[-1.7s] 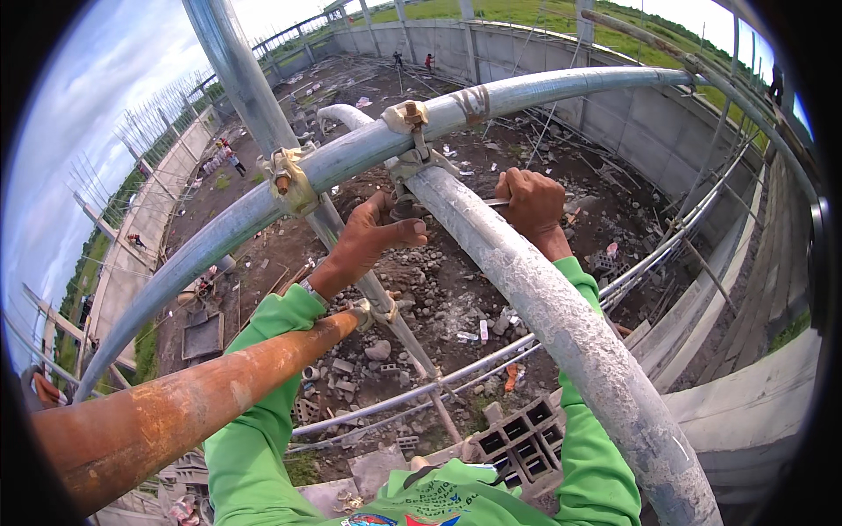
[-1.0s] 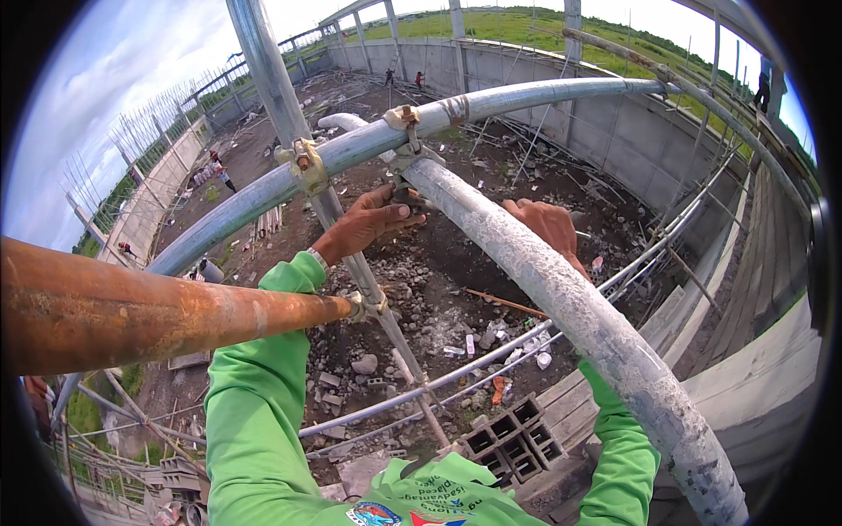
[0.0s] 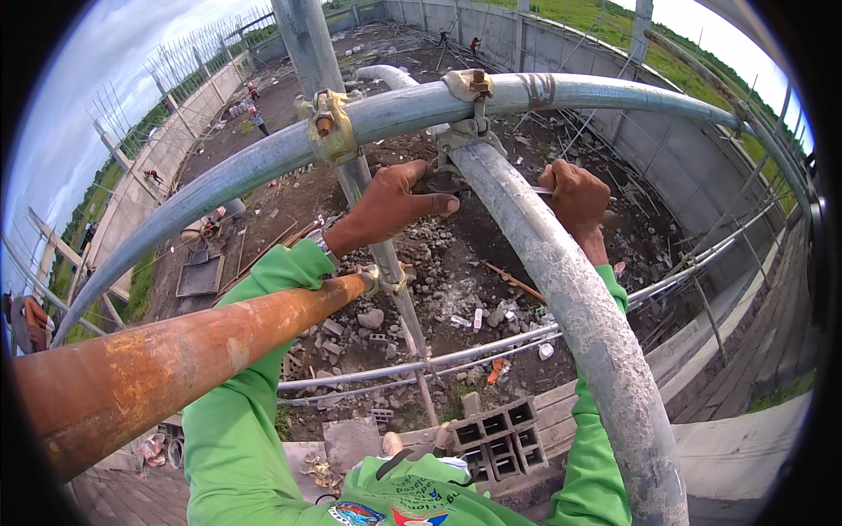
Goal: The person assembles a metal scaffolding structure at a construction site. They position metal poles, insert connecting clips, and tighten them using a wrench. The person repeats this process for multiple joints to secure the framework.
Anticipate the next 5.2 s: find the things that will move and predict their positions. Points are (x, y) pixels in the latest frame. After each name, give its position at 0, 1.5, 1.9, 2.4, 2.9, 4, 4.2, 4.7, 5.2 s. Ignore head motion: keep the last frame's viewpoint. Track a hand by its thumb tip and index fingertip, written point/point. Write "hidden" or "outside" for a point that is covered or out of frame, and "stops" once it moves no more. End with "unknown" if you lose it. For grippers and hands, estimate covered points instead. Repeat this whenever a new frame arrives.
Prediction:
metal ratchet wrench with pointed handle: (537, 189) (539, 207) (522, 184) (485, 199) (469, 187) (549, 200) (463, 180) (460, 183) (545, 200)
left hand: (454, 203)/(447, 185) (458, 204)/(459, 180) (454, 205)/(449, 181) (447, 193)/(467, 170) (451, 195)/(462, 175) (451, 201)/(459, 179) (450, 197)/(466, 173) (455, 196)/(465, 178) (451, 202)/(453, 183)
right hand: (550, 170)/(556, 182) (562, 194)/(570, 204) (541, 170)/(546, 175) (555, 256)/(570, 247) (569, 221)/(577, 232) (567, 200)/(574, 204) (577, 230)/(585, 235) (571, 218)/(582, 229) (560, 191)/(568, 198)

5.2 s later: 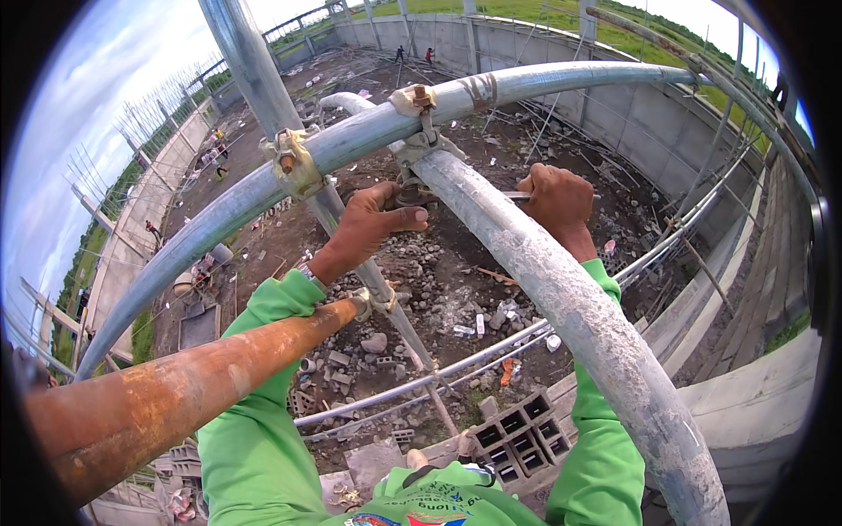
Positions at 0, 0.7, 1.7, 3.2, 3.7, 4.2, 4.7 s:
metal ratchet wrench with pointed handle: (513, 195) (518, 196) (495, 183) (491, 177) (428, 199) (426, 198) (491, 180)
right hand: (526, 183)/(535, 188) (542, 200)/(544, 199) (513, 170)/(520, 169) (514, 167)/(517, 165) (534, 243)/(548, 239) (542, 211)/(548, 221) (515, 173)/(522, 173)

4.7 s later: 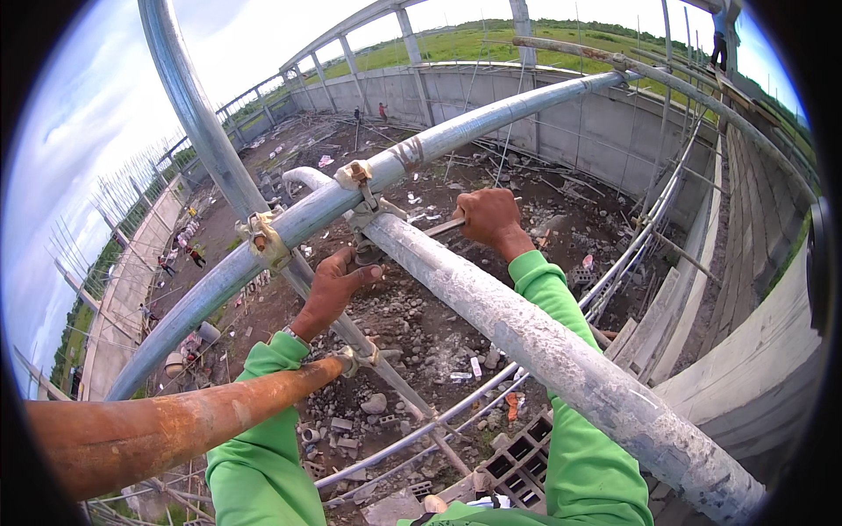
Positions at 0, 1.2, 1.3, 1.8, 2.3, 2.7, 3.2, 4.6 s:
metal ratchet wrench with pointed handle: (442, 227) (461, 259) (456, 257) (448, 234) (428, 278) (379, 253) (466, 249) (460, 235)
right hand: (462, 217)/(469, 215) (484, 256)/(490, 256) (483, 253)/(490, 253) (477, 235)/(481, 231) (482, 302)/(485, 289) (495, 252)/(502, 256) (491, 233)/(502, 238) (474, 230)/(484, 228)

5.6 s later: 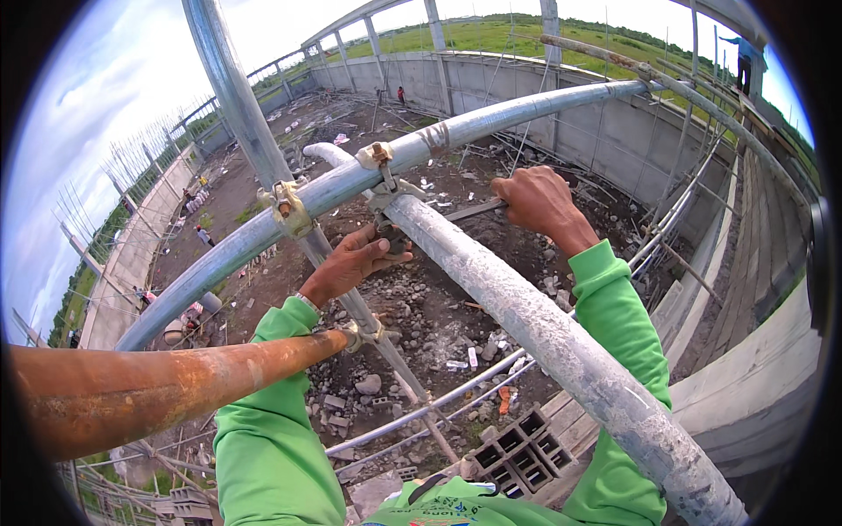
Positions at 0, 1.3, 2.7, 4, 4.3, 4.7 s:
metal ratchet wrench with pointed handle: (468, 212) (436, 378) (434, 417) (431, 237) (447, 231) (451, 235)
left hand: (386, 244)/(401, 230) (357, 294)/(394, 279) (389, 336)/(438, 331) (379, 167)/(392, 169) (398, 157)/(409, 162) (400, 161)/(414, 165)
right hand: (515, 205)/(510, 196) (430, 421)/(435, 425) outside unknown

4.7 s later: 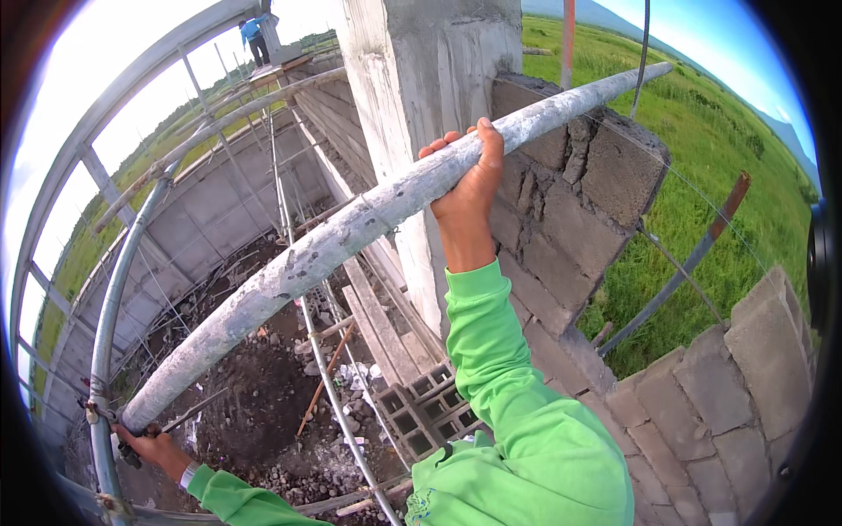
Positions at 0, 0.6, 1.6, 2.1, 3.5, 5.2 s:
metal ratchet wrench with pointed handle: (176, 422) (173, 430) (407, 356) (693, 202) (672, 133) (687, 147)
left hand: (111, 423)/(119, 416) (112, 425)/(119, 421) (460, 344)/(444, 307) (275, 279)/(294, 235) (275, 274)/(286, 243) (274, 277)/(284, 238)
right hand: (487, 122)/(471, 129) (484, 130)/(470, 138) (406, 392)/(401, 367) (699, 187)/(688, 174) (692, 105)/(666, 123) (702, 117)/(677, 133)

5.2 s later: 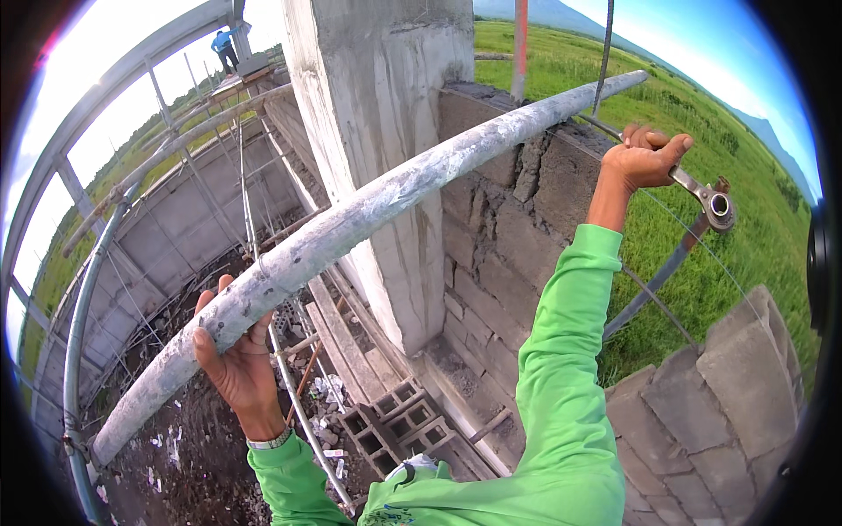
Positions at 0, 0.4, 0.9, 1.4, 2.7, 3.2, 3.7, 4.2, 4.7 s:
metal ratchet wrench with pointed handle: (658, 163) (639, 144) (648, 163) (531, 336) (184, 515) (163, 467) (223, 486) (292, 515) outside
left hand: (196, 335)/(208, 289) (198, 331)/(213, 289) (202, 332)/(217, 290) (184, 382)/(203, 317) (162, 518)/(154, 494) (140, 499)/(134, 459) (193, 489)/(197, 461) (277, 507)/(280, 497) outside
right hand: (676, 127)/(646, 146) (668, 125)/(635, 140) (677, 138)/(634, 141) (548, 310)/(518, 333) (196, 521)/(203, 513) (166, 482)/(166, 470) (229, 497)/(211, 479) (305, 515)/(312, 515) outside

